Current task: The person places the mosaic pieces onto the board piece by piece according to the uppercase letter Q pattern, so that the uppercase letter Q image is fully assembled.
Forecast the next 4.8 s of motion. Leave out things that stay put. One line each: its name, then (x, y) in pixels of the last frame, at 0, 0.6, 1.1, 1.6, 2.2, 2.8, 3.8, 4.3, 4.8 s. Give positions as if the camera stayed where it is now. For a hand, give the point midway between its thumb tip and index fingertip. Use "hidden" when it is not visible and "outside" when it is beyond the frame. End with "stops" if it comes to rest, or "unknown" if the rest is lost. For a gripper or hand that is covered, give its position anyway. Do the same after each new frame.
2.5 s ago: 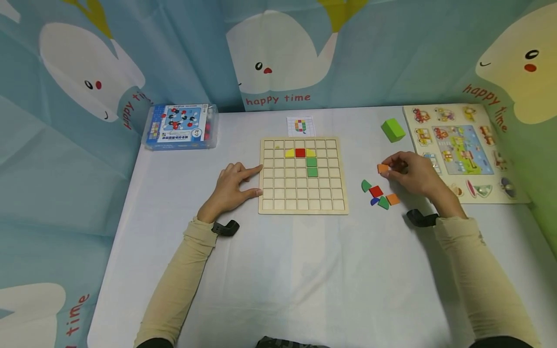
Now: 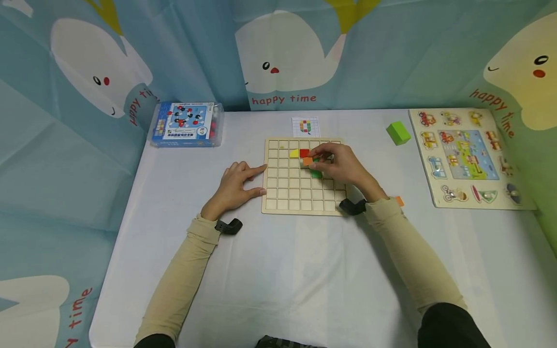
orange square tile: (307, 161) (297, 163) stops
orange square tile: (399, 201) (399, 201) (399, 201) (399, 201) (399, 201) (399, 201) (397, 201) (395, 198) (381, 187)
right hand: (322, 162) (310, 164) (306, 164) (307, 163) (318, 164) (376, 177) (412, 203) (409, 200) (396, 188)

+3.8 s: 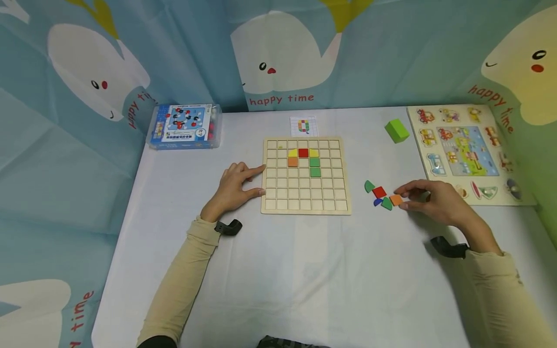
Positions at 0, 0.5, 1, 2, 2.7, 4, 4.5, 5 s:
orange square tile: (396, 199) (394, 196) (380, 185) (319, 174) (298, 172) (293, 172) stops
right hand: (411, 200) (409, 198) (395, 186) (333, 174) (312, 173) (307, 172) (321, 172) (356, 174)

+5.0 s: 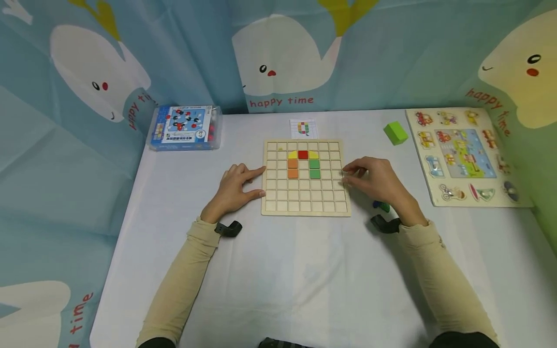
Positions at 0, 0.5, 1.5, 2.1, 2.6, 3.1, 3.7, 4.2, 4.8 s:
green quarter-circle tile: (368, 187) (368, 187) (368, 187) (364, 184) (357, 180) (333, 179) (305, 182) (296, 183) (294, 183)
right hand: (355, 176) (380, 184) (381, 192) (380, 187) (372, 179) (348, 179) (320, 182) (310, 184) (308, 185)

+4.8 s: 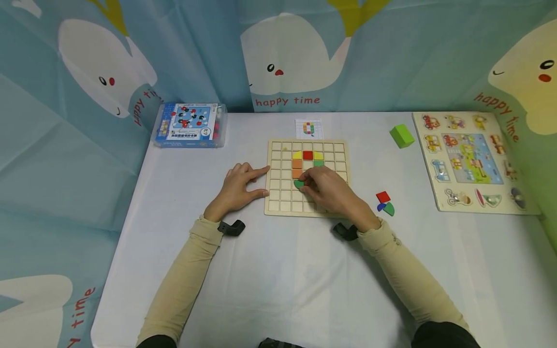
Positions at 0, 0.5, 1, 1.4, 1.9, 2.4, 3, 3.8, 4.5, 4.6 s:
right hand: (312, 186) (311, 186) (312, 186) (345, 186) (393, 192) (400, 196) (398, 197) (398, 200) (400, 198) (401, 196)

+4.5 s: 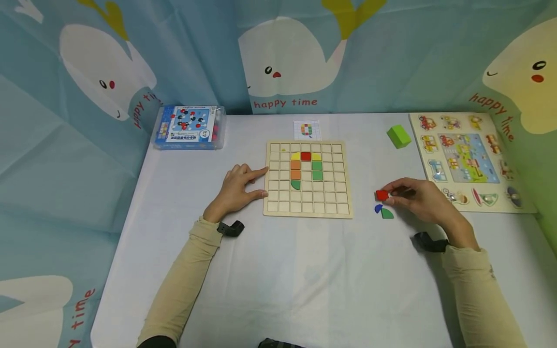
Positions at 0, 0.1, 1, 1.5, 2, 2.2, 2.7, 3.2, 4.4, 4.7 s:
red square tile: (381, 195) (384, 192) (355, 182) (338, 179) (321, 182) (316, 184) (309, 185) stops
right hand: (397, 197) (398, 195) (371, 183) (352, 181) (336, 183) (330, 185) (323, 187) (321, 187) (353, 185) (383, 194)

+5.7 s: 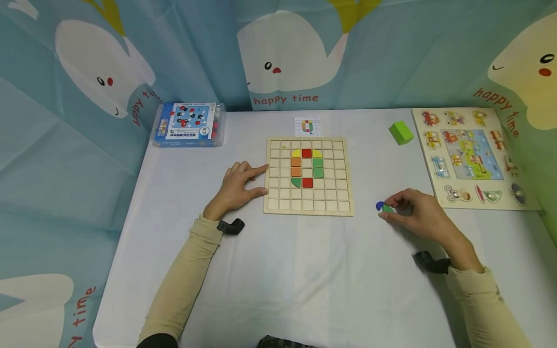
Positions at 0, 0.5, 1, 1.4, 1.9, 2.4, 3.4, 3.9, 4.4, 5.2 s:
green quarter-circle tile: (388, 209) (391, 200) (391, 195) (389, 194) (389, 192) (385, 187) (357, 181) (344, 179) (328, 181) (320, 183)
right hand: (397, 212) (403, 203) (398, 196) (399, 192) (396, 188) (392, 186) (370, 181) (356, 177) (340, 181) (331, 184)

